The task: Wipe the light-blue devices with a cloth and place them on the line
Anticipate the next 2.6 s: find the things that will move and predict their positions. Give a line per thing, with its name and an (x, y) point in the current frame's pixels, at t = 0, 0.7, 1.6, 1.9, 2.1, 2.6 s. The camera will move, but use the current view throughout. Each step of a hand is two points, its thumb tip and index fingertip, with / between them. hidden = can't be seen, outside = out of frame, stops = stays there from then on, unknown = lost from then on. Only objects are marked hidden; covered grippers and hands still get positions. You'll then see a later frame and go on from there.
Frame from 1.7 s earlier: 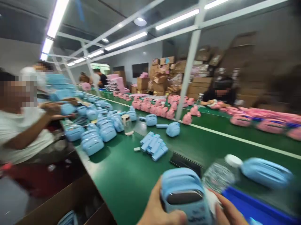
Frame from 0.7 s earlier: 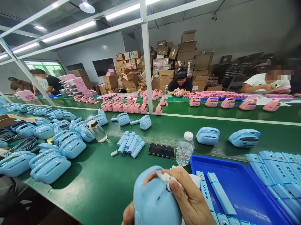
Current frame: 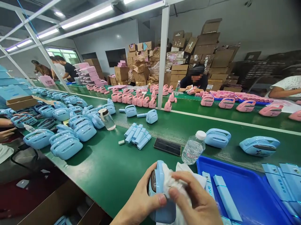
light-blue handled speaker: (161, 191) (163, 195) (154, 187) (155, 189) (154, 189) (154, 192)
left hand: (165, 200)/(161, 164) (168, 200)/(159, 168) (165, 201)/(149, 164) (164, 202)/(150, 165) (164, 201)/(150, 165) (159, 203)/(153, 168)
right hand: (172, 184)/(172, 174) (166, 178)/(164, 175) (163, 189)/(160, 176) (164, 190)/(161, 177) (164, 189)/(161, 177) (161, 189)/(161, 177)

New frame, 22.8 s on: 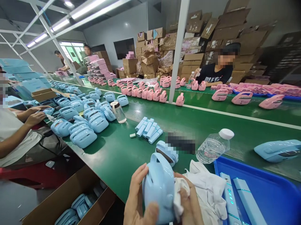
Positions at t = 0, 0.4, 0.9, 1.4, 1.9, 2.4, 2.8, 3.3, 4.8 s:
light-blue handled speaker: (160, 189) (154, 190) (155, 191) (156, 192) (165, 196) (165, 197) (168, 195) (168, 198) (170, 208)
white wiping cloth: (190, 197) (175, 182) (185, 185) (184, 199) (188, 214) (191, 213) (194, 212) (194, 200) (202, 212)
left hand: (155, 198)/(146, 171) (138, 213)/(149, 172) unknown

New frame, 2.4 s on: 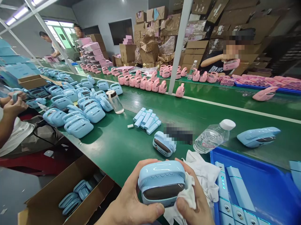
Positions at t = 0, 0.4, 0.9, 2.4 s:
light-blue handled speaker: (162, 184) (165, 182) (165, 184) (167, 194)
white wiping cloth: (188, 198) (190, 197) (191, 187) (198, 197)
left hand: (164, 212)/(159, 164) (170, 211)/(160, 165) (164, 216)/(159, 164) (173, 223)/(160, 176)

